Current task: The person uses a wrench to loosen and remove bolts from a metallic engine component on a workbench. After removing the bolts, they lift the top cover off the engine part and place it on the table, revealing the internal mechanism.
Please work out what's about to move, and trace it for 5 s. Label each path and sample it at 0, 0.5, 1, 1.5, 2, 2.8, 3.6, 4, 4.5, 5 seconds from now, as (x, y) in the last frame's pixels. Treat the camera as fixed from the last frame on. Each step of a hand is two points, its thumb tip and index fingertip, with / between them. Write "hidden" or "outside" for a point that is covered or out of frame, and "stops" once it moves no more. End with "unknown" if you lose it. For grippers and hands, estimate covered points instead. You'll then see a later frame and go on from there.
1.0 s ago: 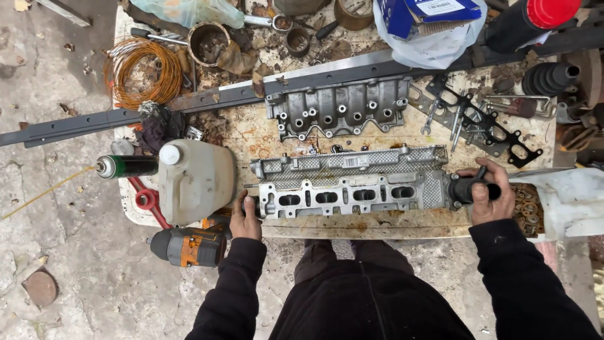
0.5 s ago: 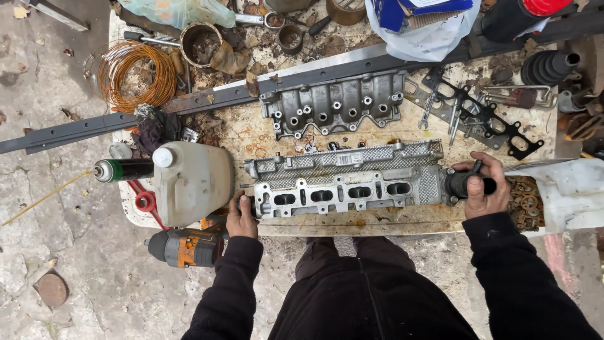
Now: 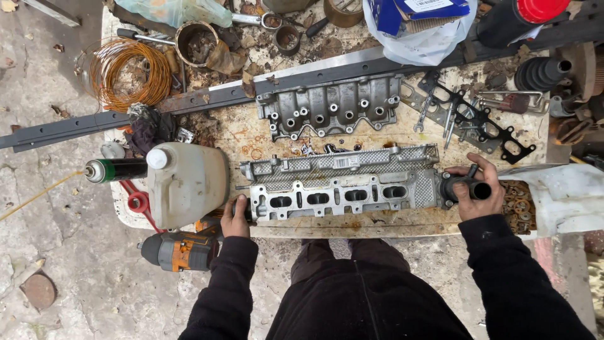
aluminium engine cylinder head: (351, 185) (349, 185) (354, 210) (355, 198) (354, 188) (349, 182) (349, 182) (347, 180) (347, 184) (348, 186)
left hand: (240, 197)/(243, 196) (239, 197)/(243, 198) (248, 218)/(252, 221) (250, 185)/(252, 189) (252, 163)/(254, 171) (265, 230)/(238, 223) (277, 235)/(260, 222) (274, 237)/(258, 220) (280, 242)/(259, 223) (278, 239)/(266, 227)
right hand: (457, 184)/(471, 158) (455, 167)/(464, 163) (458, 158)/(474, 157) (428, 121)/(458, 137) (414, 111)/(438, 108) (442, 213)/(461, 204) (468, 193)/(458, 194) (465, 183)/(450, 184) (453, 176)/(440, 174) (456, 176)/(448, 173)

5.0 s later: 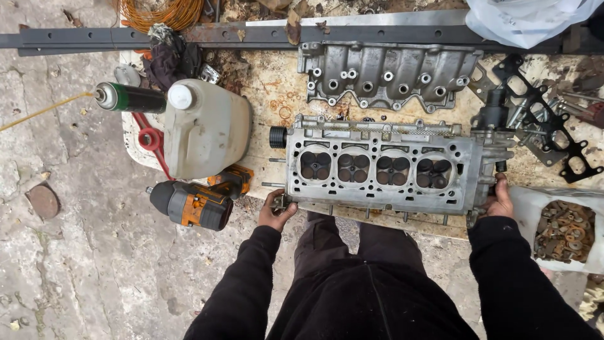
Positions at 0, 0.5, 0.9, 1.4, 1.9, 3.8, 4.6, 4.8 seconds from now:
aluminium engine cylinder head: (384, 167) (383, 175) (391, 195) (396, 177) (395, 139) (384, 176) (360, 165) (358, 165)
left hand: (297, 207)/(284, 192) (284, 206)/(276, 200) (282, 192)/(259, 188) (282, 140)/(258, 149) (280, 90)/(253, 111) (288, 147)/(269, 158) (284, 152)/(263, 157) (284, 153)/(264, 157)
right hand: (504, 179)/(495, 173) (511, 194)/(497, 189) (517, 216)/(509, 217) (521, 197)/(518, 180) (552, 148)/(540, 152) (537, 251)/(530, 250) (320, 208)/(340, 191) (319, 200)/(334, 184)

